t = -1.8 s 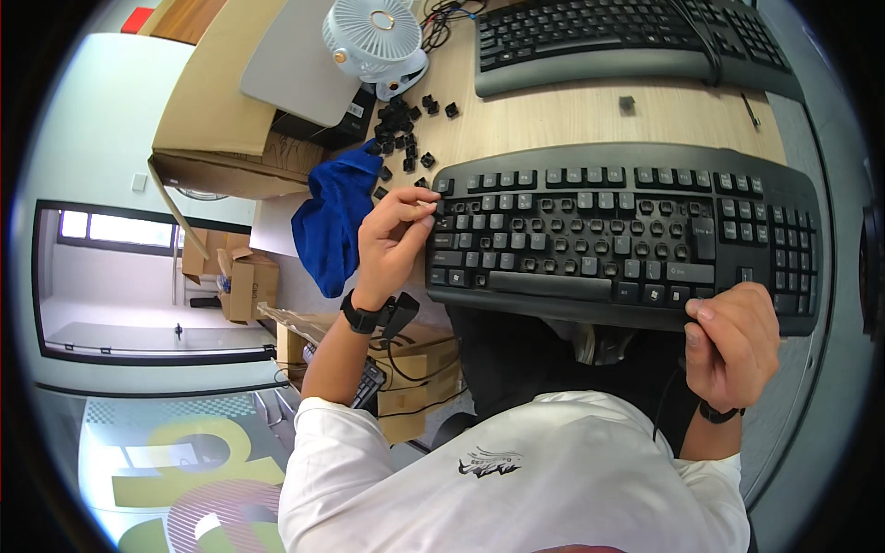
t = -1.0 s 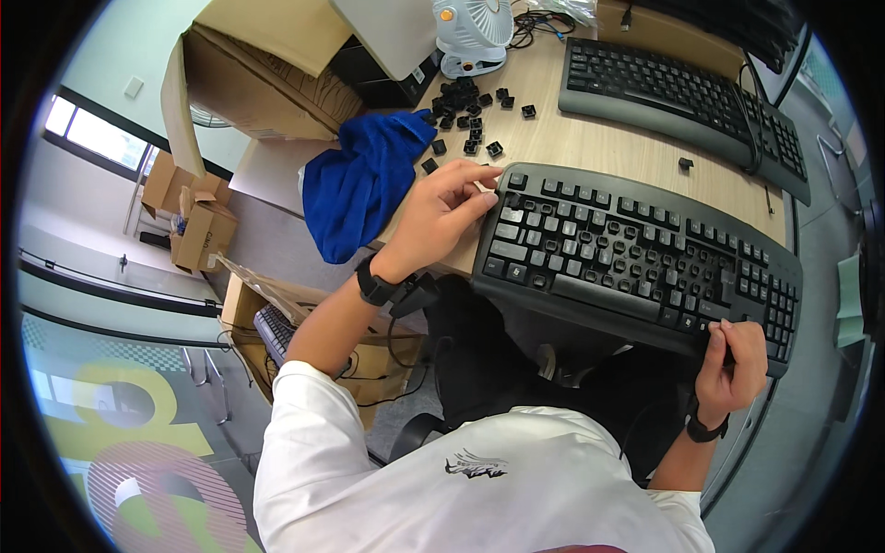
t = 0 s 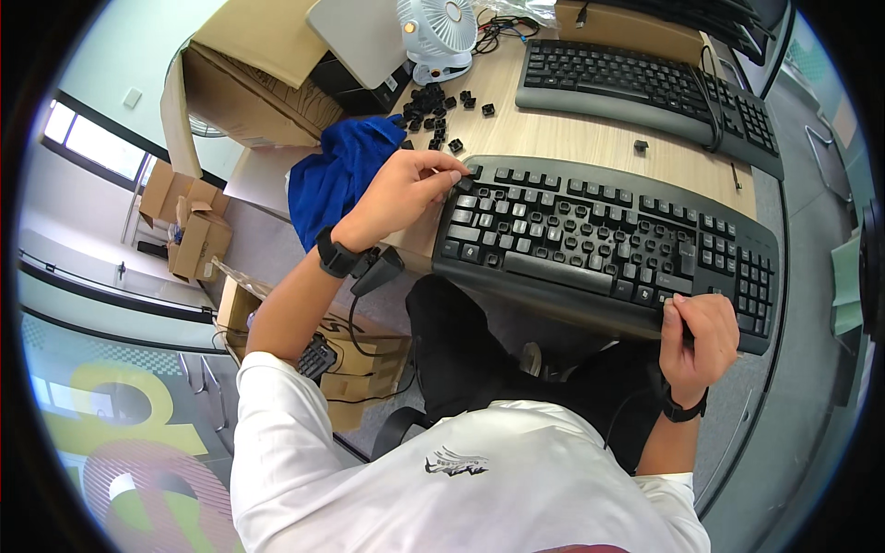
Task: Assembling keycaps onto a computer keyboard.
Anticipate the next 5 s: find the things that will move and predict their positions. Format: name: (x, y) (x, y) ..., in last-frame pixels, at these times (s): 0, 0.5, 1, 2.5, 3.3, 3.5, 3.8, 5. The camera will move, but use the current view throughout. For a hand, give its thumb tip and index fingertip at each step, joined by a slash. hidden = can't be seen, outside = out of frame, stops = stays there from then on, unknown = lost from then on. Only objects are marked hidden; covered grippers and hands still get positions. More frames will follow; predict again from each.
left hand: (455, 174)/(463, 175) (455, 181)/(458, 172) (454, 189)/(457, 174) (446, 195)/(446, 191) (444, 195)/(446, 190) (447, 195)/(449, 189) (444, 192)/(447, 188) (443, 199)/(446, 191)
right hand: (669, 301)/(678, 300) (668, 301)/(676, 300) (664, 302)/(674, 303) (656, 309)/(670, 309) (655, 310)/(669, 307) (654, 310)/(668, 307) (657, 304)/(668, 304) (651, 309)/(668, 304)

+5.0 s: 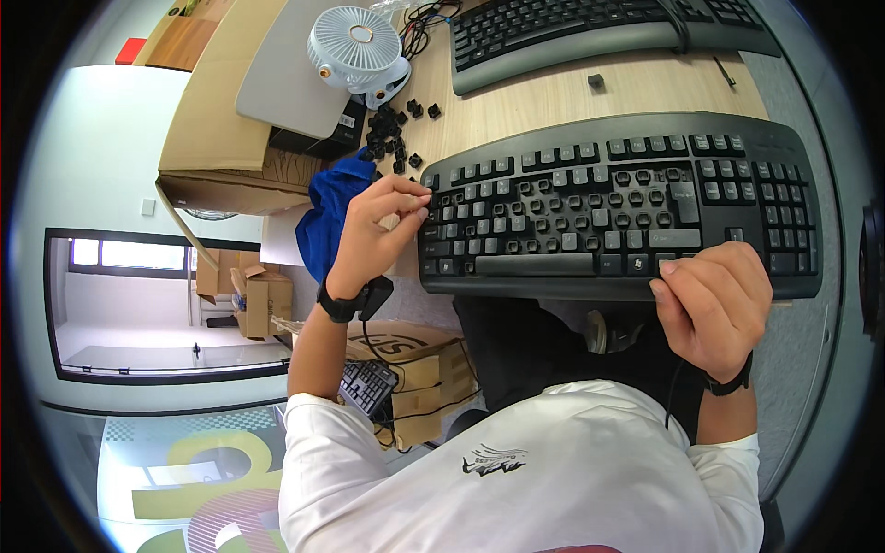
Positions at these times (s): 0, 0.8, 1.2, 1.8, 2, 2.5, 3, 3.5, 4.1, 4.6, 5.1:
black keycap: (400, 166) (400, 166) (400, 166) (400, 166) (400, 166) (393, 169) (440, 307) (492, 413) (516, 417) (520, 399) (540, 392)
left hand: (423, 215)/(422, 207) (450, 261)/(416, 186) (461, 278)/(438, 207) (409, 179)/(408, 160) (409, 181)/(410, 164) (402, 182)/(403, 162) (463, 319)/(436, 293) (508, 404)/(494, 391) (524, 414)/(518, 399) (534, 398)/(531, 381) (546, 397)/(541, 376)
right hand: (657, 276)/(670, 269) (662, 269)/(674, 264) (676, 263)/(683, 258) (684, 255)/(685, 245) (675, 257)/(677, 253) (672, 256)/(675, 251) (549, 325)/(544, 284) (508, 423)/(499, 394) (527, 392)/(539, 390) (524, 401)/(529, 392) (559, 365)/(564, 364)

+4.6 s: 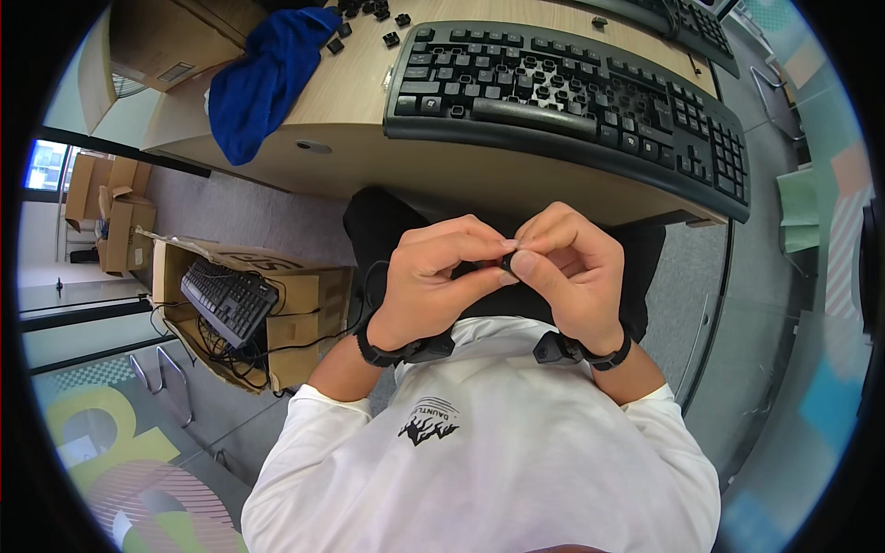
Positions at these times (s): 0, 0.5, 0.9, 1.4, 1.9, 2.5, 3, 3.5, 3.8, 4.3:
black keycap: (510, 261) (519, 263) (523, 254) (531, 252) (543, 257) (552, 290) (546, 273) (534, 266) (535, 264) (540, 273)
left hand: (504, 277)/(511, 248) (511, 280)/(517, 248) (517, 267)/(519, 244) (521, 269)/(528, 237) (521, 268)/(536, 240) (533, 298)/(554, 282) (528, 275)/(537, 224) (518, 277)/(530, 256) (519, 275)/(533, 252) (523, 281)/(538, 264)
right hand: (512, 266)/(518, 255) (543, 231)/(542, 236) (524, 256)/(525, 241) (555, 240)/(549, 222) (532, 282)/(557, 245) (549, 275)/(556, 267) (538, 289)/(540, 251) (519, 282)/(541, 249) (523, 282)/(545, 233) (526, 289)/(541, 252)

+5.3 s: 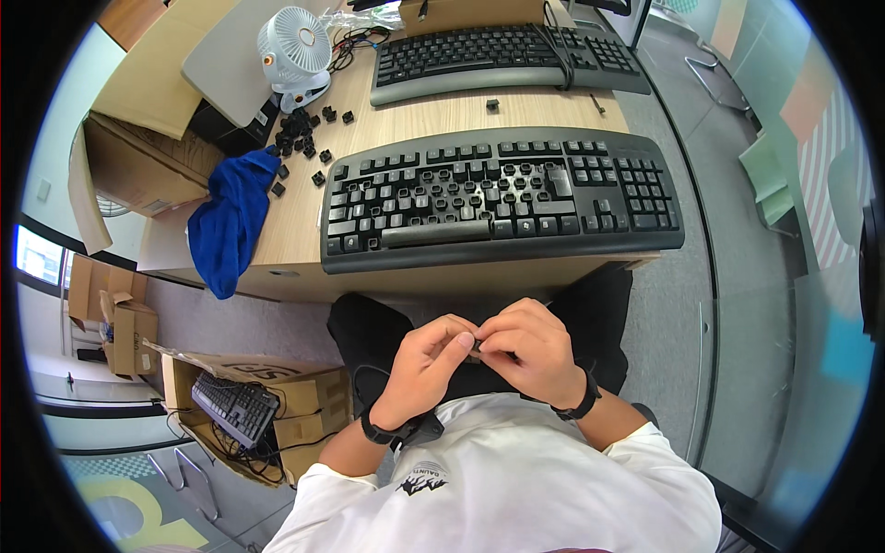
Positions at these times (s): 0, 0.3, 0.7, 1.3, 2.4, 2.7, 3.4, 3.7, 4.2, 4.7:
black keycap: (477, 344) (477, 343) (485, 346) (504, 320) (500, 320) (498, 320) (502, 321) (509, 319) (546, 236) (557, 185)
left hand: (468, 337)/(479, 338) (466, 332)/(481, 335) (477, 339)/(483, 340) (470, 329)/(482, 313) (483, 321)/(490, 295) (484, 329)/(492, 301) (496, 335)/(503, 304) (505, 340)/(507, 307) (429, 303)/(425, 280) (335, 202)/(332, 200)
right hand: (479, 352)/(485, 345) (484, 346)/(488, 342) (490, 347)/(496, 347) (498, 335)/(510, 305) (496, 337)/(506, 311) (502, 332)/(500, 307) (513, 329)/(513, 313) (526, 331)/(520, 313) (561, 254)/(554, 241) (572, 194)/(563, 178)

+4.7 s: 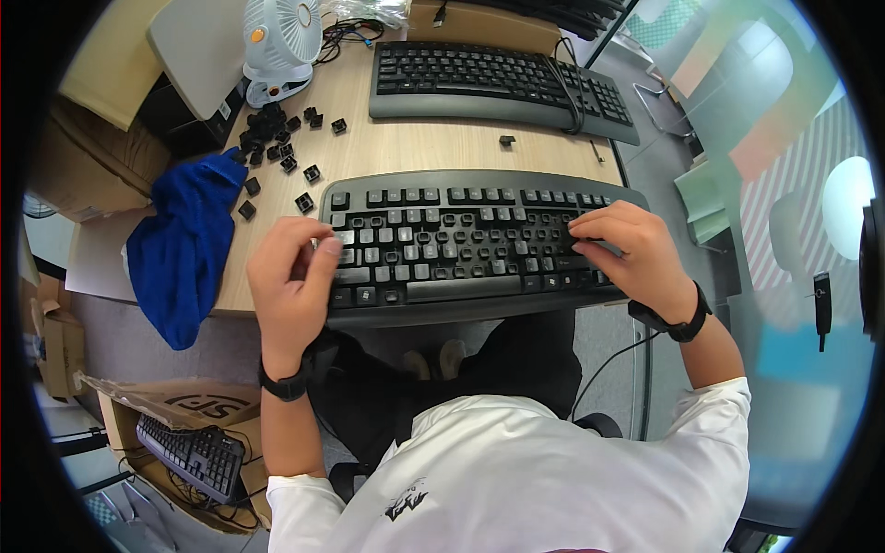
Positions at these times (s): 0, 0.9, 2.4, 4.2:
black keycap: (571, 238) (552, 242) hidden (552, 247)
black keycap: (304, 202) (304, 202) (304, 202) (442, 329)
left hand: (332, 238)/(326, 235) (321, 226)/(316, 230) (234, 221)/(257, 217) (419, 317)/(435, 313)
right hand: (583, 248)/(579, 233) (563, 250)/(558, 235) (550, 309)/(551, 252) (528, 355)/(538, 311)

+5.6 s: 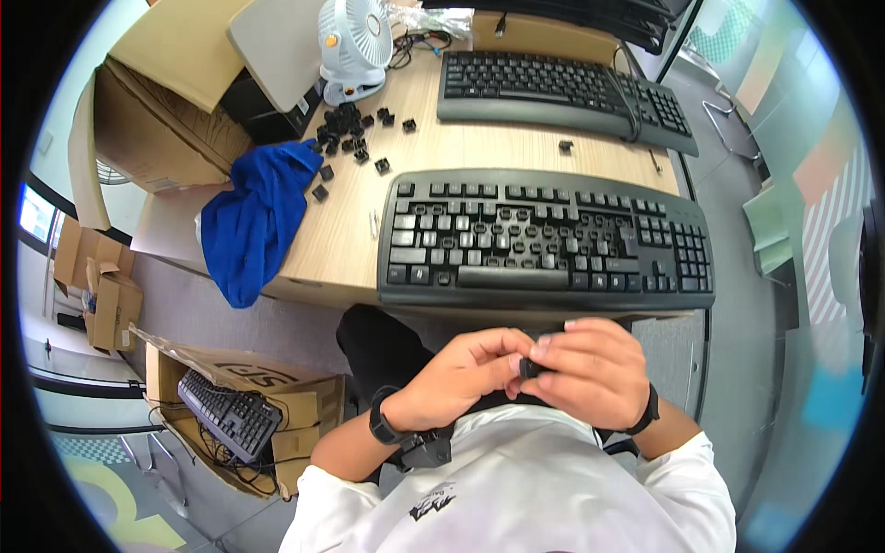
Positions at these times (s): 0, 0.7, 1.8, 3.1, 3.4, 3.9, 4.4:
black keycap: (528, 368) (503, 381) (520, 385) hidden (561, 369) (582, 324) (573, 312)
left hand: (520, 363)/(535, 363) (497, 370)/(520, 370) (511, 380)/(528, 381) (510, 293)/(487, 230) (516, 285)/(487, 234) (519, 278)/(489, 228) (528, 285)/(510, 233)
right hand: (536, 388)/(539, 371) (521, 393)/(516, 383) (531, 399)/(532, 389) unknown

